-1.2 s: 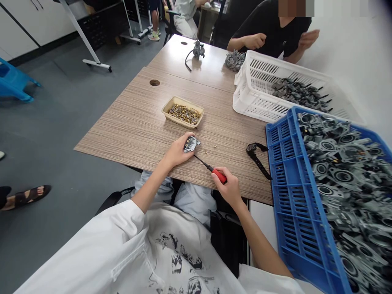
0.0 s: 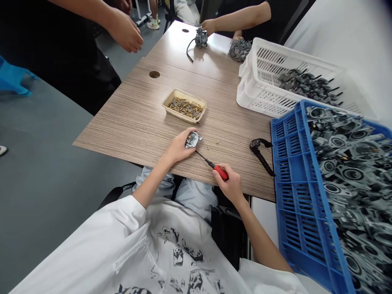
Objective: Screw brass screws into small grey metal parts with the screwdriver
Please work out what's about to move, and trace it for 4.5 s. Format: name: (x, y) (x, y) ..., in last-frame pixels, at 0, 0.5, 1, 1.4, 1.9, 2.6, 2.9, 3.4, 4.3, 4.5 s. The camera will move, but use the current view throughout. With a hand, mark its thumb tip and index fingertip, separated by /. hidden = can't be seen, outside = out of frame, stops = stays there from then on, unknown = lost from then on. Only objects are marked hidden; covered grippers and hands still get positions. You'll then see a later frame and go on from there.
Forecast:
red-handled screwdriver: (212, 165) (212, 165) (212, 164) (211, 164) (214, 163) (222, 161) stops
right hand: (215, 171)/(215, 169) (214, 171)/(215, 168) (214, 171)/(215, 168) (214, 171)/(215, 168) (219, 168)/(217, 168) (230, 163)/(225, 169) (228, 164)/(224, 169) (230, 164)/(225, 170) (229, 164)/(224, 172) (229, 164)/(225, 173)

